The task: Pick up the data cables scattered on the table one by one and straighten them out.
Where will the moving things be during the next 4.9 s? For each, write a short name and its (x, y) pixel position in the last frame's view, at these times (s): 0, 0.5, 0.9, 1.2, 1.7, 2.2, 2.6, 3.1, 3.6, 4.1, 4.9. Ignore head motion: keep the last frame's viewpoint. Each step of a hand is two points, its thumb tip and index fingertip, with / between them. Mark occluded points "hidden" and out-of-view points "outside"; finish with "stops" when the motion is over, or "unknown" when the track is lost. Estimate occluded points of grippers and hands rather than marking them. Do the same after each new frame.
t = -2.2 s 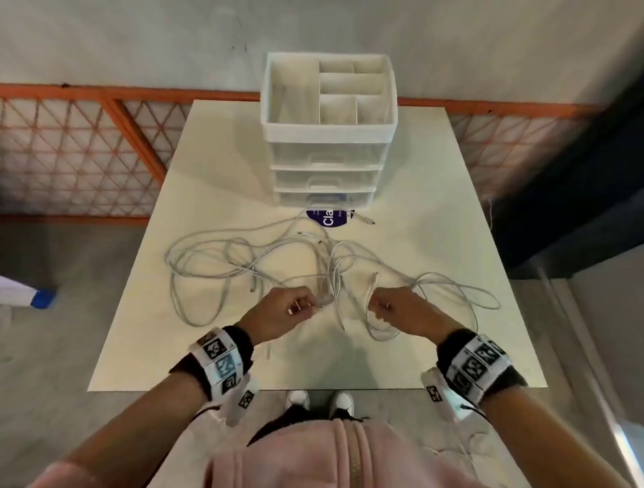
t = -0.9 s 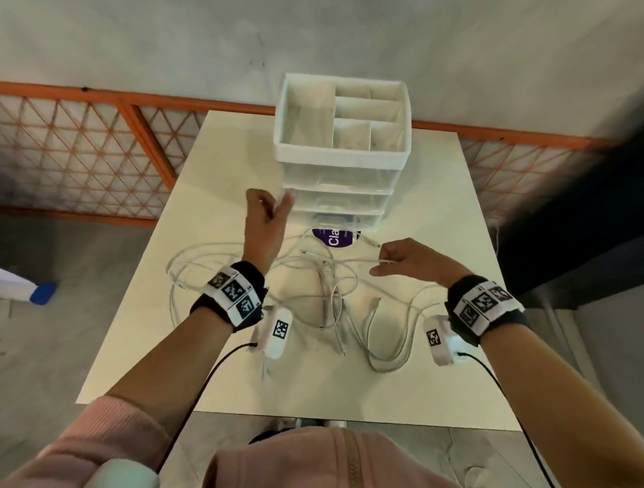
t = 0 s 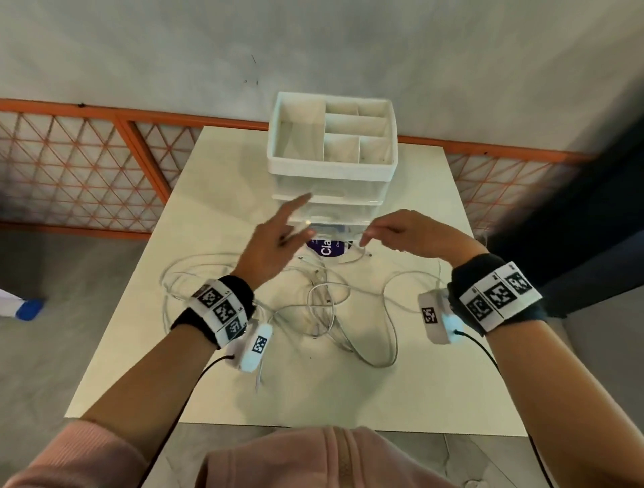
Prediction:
bunch of white data cables: (320, 290) (314, 290) (313, 291) (316, 299) (319, 287) (303, 282) (318, 295) (306, 276) (294, 277) (277, 272) (286, 266)
left hand: (312, 227)/(308, 196) (310, 239)/(297, 246) (303, 246)/(292, 252) (325, 238)/(319, 253) (315, 194)/(318, 227) (249, 156)/(237, 197) (328, 253)/(323, 269) (242, 205)/(241, 230) (253, 230)/(249, 248) (252, 210)/(247, 234) (279, 244)/(250, 226)
right hand: (369, 229)/(362, 245) (350, 279)/(356, 264) (346, 342)/(341, 331) (330, 284)/(322, 286) (316, 254)/(321, 215) (353, 279)/(369, 292) (348, 246)/(362, 259) (403, 238)/(423, 242) (371, 283)/(383, 260) (314, 260)/(325, 221) (324, 299)/(323, 294)

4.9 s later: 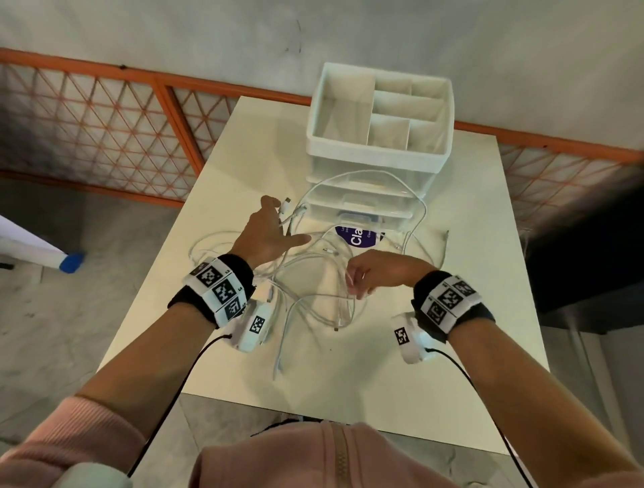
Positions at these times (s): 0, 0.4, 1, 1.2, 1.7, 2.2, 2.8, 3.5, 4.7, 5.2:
bunch of white data cables: (317, 257) (330, 262) (329, 251) (321, 255) (352, 274) (332, 244) (353, 266) (332, 266) (360, 276) (328, 310)
left hand: (310, 232)/(282, 210) (350, 200)/(346, 217) (309, 121)/(323, 155) (258, 98)/(273, 136) (382, 218)/(377, 212) (280, 144)/(291, 154) (338, 235)/(323, 240) (369, 158)/(330, 181) (309, 268)/(287, 266) (285, 360)/(279, 344)
right hand: (352, 294)/(351, 288) (328, 231)/(331, 228) (328, 234)/(327, 226) (372, 202)/(387, 233) (400, 175)/(404, 200) (452, 209)/(475, 247) (494, 181)/(502, 198) (322, 281)/(331, 283) (416, 343)/(432, 340) (386, 278)/(377, 267)

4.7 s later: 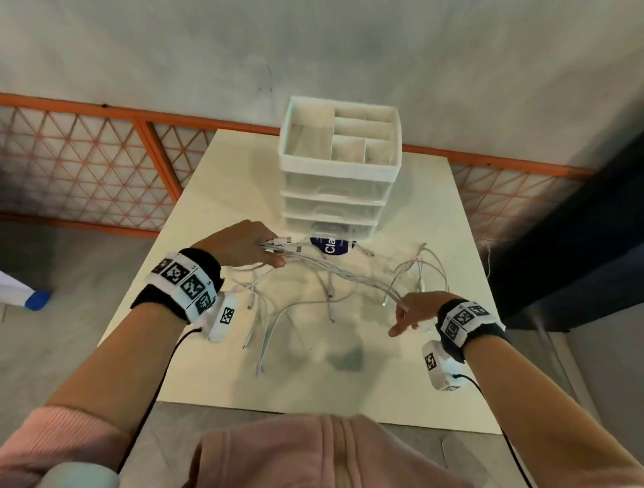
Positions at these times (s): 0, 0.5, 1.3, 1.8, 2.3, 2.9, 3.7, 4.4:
bunch of white data cables: (332, 272) (305, 304) (319, 293) (320, 286) (312, 284) (311, 283) (318, 285) (314, 281)
left hand: (285, 264)/(265, 264) (266, 353)/(260, 339) (310, 219)/(295, 238) (323, 215)/(316, 228) (274, 186)/(264, 197) (275, 200)/(269, 206) (309, 220)/(316, 222) (297, 189)/(292, 209)
right hand: (388, 334)/(403, 329) (358, 279)/(351, 270) (333, 228)/(329, 238) (311, 256)/(308, 268) (366, 231)/(377, 253) (357, 215)/(376, 251) (336, 188)/(349, 211) (334, 206)/(347, 220)

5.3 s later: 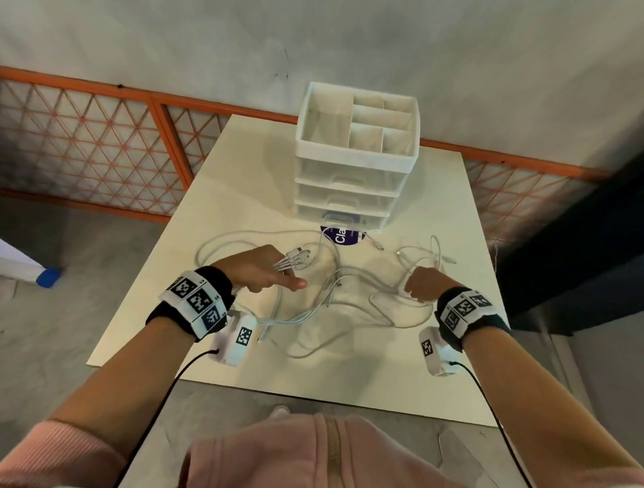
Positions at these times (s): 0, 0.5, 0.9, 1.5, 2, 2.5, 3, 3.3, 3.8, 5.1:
bunch of white data cables: (327, 287) (300, 314) (306, 308) (315, 308) (308, 298) (312, 289) (307, 290) (309, 287) (297, 286) (324, 298)
left hand: (306, 288)/(291, 288) (290, 279)/(275, 286) (286, 284)/(266, 283) (301, 279)/(285, 278) (312, 249)/(283, 238) (316, 210)/(318, 228) (311, 209)/(314, 229) (309, 194)/(322, 213) (268, 177)/(258, 201) (290, 274)/(276, 280)
right hand: (414, 292)/(409, 284) (332, 284)/(320, 291) (337, 292)/(328, 288) (342, 293)/(335, 286) (319, 225)/(324, 226) (321, 203)/(328, 207) (314, 211)/(316, 208) (309, 195)/(314, 200) (333, 222)/(353, 250) (394, 304)/(410, 311)

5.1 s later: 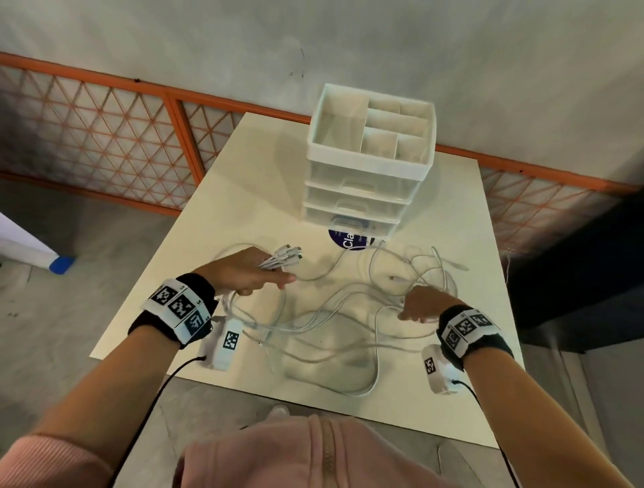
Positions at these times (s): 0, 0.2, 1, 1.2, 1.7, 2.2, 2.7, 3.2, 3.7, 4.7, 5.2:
bunch of white data cables: (327, 307) (319, 317) (302, 319) (315, 310) (310, 299) (329, 304) (335, 299) (343, 300) (343, 298) stops
left hand: (294, 281)/(279, 286) (278, 260)/(254, 270) (283, 226)/(259, 243) (302, 211)/(301, 228) (240, 162)/(239, 188) (312, 203)/(303, 213) (288, 216)/(279, 213) (329, 186)/(330, 216) (342, 200)/(340, 208) (342, 191)/(334, 198) (346, 194)/(343, 200)
right hand: (399, 314)/(416, 323) (345, 284)/(350, 287) (292, 242)/(298, 242) (297, 235)/(306, 236) (362, 247)/(379, 274) (357, 201)/(369, 238) (405, 291)/(425, 304) (365, 209)/(361, 210) (352, 190)/(352, 175) (358, 163)/(352, 165) (357, 189)/(360, 184)

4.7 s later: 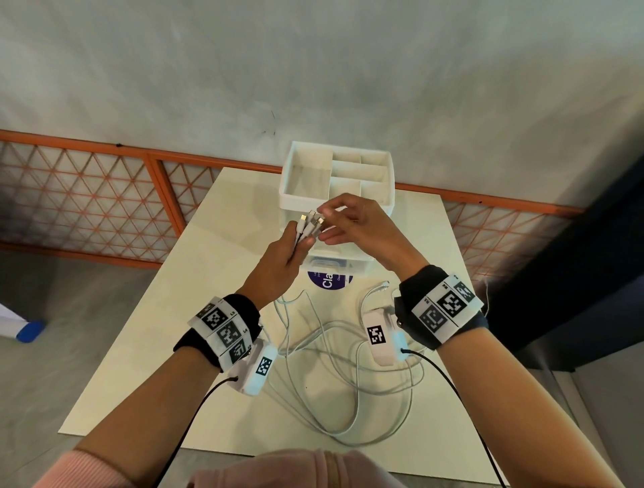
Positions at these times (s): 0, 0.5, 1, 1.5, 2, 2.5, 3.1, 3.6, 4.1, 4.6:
bunch of white data cables: (324, 337) (324, 337) (326, 336) (326, 327) (326, 328) (322, 325) (320, 320) (326, 281) (362, 262) (346, 241)
left hand: (311, 237)/(305, 244) (315, 240)/(314, 245) (319, 239)/(314, 245) (315, 233)/(315, 242) (318, 233)/(323, 237) (323, 235)/(332, 232) (316, 218)/(319, 224) (274, 174)/(272, 189) (325, 267)/(306, 269) (252, 215)/(245, 225)
right hand: (323, 212)/(319, 213) (324, 235)/(327, 229) (317, 224)/(324, 227) (321, 219)/(320, 207) (325, 221)/(317, 213) (317, 222)/(315, 222) (315, 220)/(322, 205) (297, 274)/(319, 282) (340, 251)/(346, 258) (374, 265)/(397, 272)

